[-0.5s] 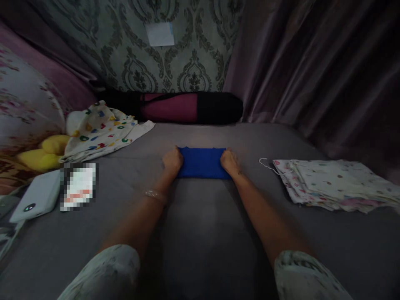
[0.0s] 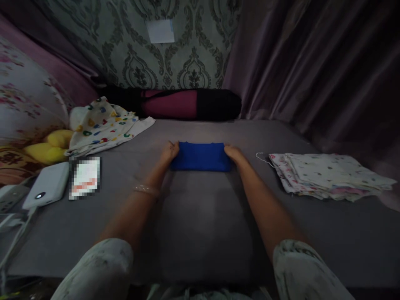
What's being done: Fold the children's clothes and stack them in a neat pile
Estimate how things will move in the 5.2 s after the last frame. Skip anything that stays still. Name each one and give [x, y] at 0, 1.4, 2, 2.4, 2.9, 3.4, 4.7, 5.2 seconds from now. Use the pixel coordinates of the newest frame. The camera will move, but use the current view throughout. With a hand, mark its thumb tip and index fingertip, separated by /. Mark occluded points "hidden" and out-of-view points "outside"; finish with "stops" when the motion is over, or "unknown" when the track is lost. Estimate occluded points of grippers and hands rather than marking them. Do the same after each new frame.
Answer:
left hand: [177, 142]/[174, 148] [192, 153]/[183, 145] [194, 153]/[188, 145] [193, 149]/[188, 143] [190, 150]/[188, 144] [183, 147]/[184, 142] [170, 146]/[172, 139] [170, 145]/[172, 139]
right hand: [226, 145]/[224, 152] [214, 152]/[219, 145] [212, 152]/[217, 145] [211, 149]/[215, 141] [209, 152]/[214, 145] unknown

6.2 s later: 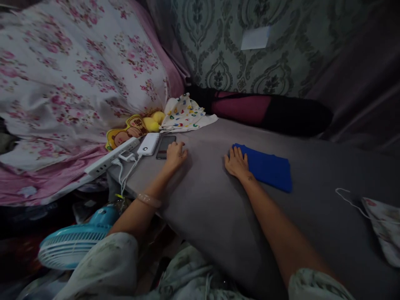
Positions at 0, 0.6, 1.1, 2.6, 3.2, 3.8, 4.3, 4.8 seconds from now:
blue child's garment: [262, 167] [261, 168] [261, 169] [258, 166] [256, 164] [256, 167] [252, 166] [252, 166]
left hand: [186, 150]/[185, 145] [165, 153]/[167, 148] [194, 147]/[197, 143] [233, 155]/[237, 147] [245, 160]/[244, 153] [253, 158]/[248, 153] [245, 150]/[244, 148] unknown
right hand: [226, 156]/[231, 149] [242, 154]/[247, 147] [242, 154]/[246, 148] [243, 152]/[247, 146] [257, 156]/[262, 150] [270, 161]/[277, 156] [280, 160]/[275, 160] [277, 164]/[277, 161]

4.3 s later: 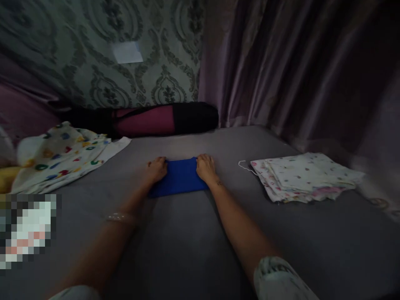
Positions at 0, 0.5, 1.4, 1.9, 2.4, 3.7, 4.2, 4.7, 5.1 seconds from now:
blue child's garment: [181, 176] [181, 176] [180, 175] [179, 155] [183, 170] stops
right hand: [198, 160]/[196, 161] [199, 163]/[198, 160] [201, 162]/[203, 160] [205, 144]/[201, 140] [214, 173]/[203, 174] [185, 167]/[185, 158] [189, 164]/[193, 155] [196, 162]/[202, 155] [195, 161]/[201, 154]

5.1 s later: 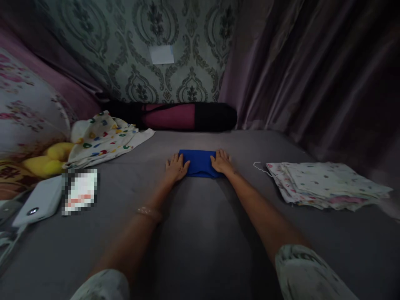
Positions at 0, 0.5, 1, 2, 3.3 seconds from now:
left hand: [189, 161]/[183, 155] [188, 164]/[181, 158] [191, 172]/[185, 160] [167, 162]/[170, 153] [170, 158]/[172, 151]
right hand: [211, 156]/[217, 151] [209, 158]/[215, 152] [197, 159]/[202, 153] [188, 156]/[194, 150] [180, 152]/[181, 147]

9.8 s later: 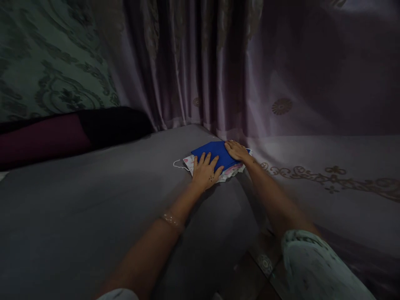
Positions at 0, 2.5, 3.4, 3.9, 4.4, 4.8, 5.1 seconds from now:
blue child's garment: [216, 154] hidden hidden hidden hidden [119, 171] [119, 171]
left hand: [223, 167]/[218, 156] outside unknown
right hand: [225, 143]/[224, 142] [84, 212]/[96, 196] [83, 216]/[95, 200] [84, 216]/[94, 201] [84, 216]/[93, 201] [83, 217]/[91, 202] [79, 198]/[82, 186]

